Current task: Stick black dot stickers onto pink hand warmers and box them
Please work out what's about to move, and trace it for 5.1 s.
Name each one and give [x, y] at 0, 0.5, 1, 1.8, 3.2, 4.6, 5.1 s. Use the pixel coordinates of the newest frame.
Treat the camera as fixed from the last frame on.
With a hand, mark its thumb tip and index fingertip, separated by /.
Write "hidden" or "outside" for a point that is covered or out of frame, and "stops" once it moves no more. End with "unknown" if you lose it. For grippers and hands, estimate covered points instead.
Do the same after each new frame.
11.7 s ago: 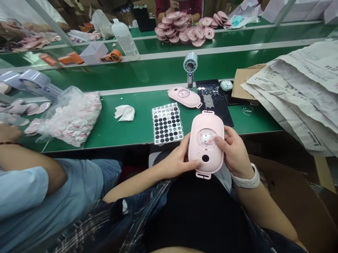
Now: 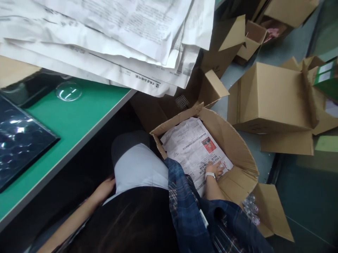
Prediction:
left hand: [127, 169]/[126, 176] [100, 198]/[105, 181] unknown

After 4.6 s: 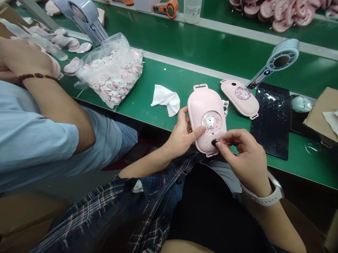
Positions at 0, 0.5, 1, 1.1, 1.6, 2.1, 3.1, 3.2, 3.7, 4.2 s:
pink hand warmer: [207, 120] [210, 118] [212, 119] [214, 120] [232, 138] [227, 138] [232, 140] [232, 140] [232, 140] [231, 136]
black dot sticker: [214, 142] [214, 145] [218, 144] [221, 147] [227, 162] [223, 161] [220, 162] [220, 161] [218, 161] [219, 155]
left hand: [207, 128]/[194, 109] [210, 135]/[195, 109] [205, 133]/[196, 108] [208, 136]/[198, 109] [218, 145]/[209, 118] [215, 143]/[206, 121] [212, 142]/[204, 122] [212, 142]/[204, 121] [212, 142]/[202, 122] [211, 137]/[201, 120]
right hand: [219, 142]/[222, 141] [219, 143]/[223, 147] [219, 144]/[228, 125] [219, 146]/[226, 127] [229, 140]/[229, 131] [227, 139]/[226, 132] [221, 142]/[225, 134] [221, 142]/[224, 134] [219, 143]/[223, 134] [224, 143]/[225, 130]

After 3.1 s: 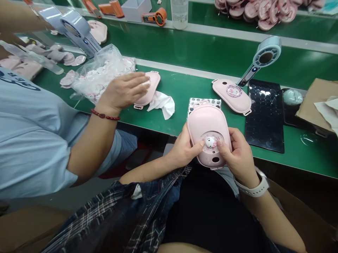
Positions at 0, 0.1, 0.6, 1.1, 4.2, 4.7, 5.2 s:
pink hand warmer: [209, 136] [209, 136] [208, 136] [207, 132] [306, 200] [329, 211] hidden
left hand: [206, 141]/[198, 122] [206, 141]/[197, 121] [206, 141]/[196, 122] [204, 136]/[195, 120] [241, 139]/[233, 134] [237, 140]/[247, 137] [229, 132]/[233, 124]
right hand: [215, 140]/[218, 132] [215, 140]/[218, 132] [213, 141]/[217, 133] [217, 141]/[218, 129] [247, 180]/[243, 181] unknown

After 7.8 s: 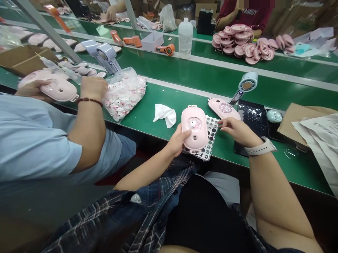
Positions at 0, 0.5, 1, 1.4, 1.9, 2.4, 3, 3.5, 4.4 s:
pink hand warmer: [194, 129] [205, 128] [206, 130] [207, 129] [208, 131] [213, 136] [231, 151] [242, 157] [267, 170]
black dot sticker: [218, 123] [217, 145] [212, 148] [212, 150] [213, 152] [215, 158] [232, 171] hidden hidden
left hand: [193, 129]/[190, 122] [206, 139]/[197, 122] [208, 144]/[197, 123] [209, 146]/[198, 122] [207, 148]/[199, 125] [210, 153]/[204, 128] [205, 146]/[208, 140] [204, 141]/[205, 139] [202, 135]/[204, 134]
right hand: [221, 128]/[224, 130] [217, 144]/[221, 145] [214, 148]/[215, 151] [214, 147]/[215, 152] [215, 149]/[221, 140] [217, 153]/[218, 145] [239, 153]/[236, 148] unknown

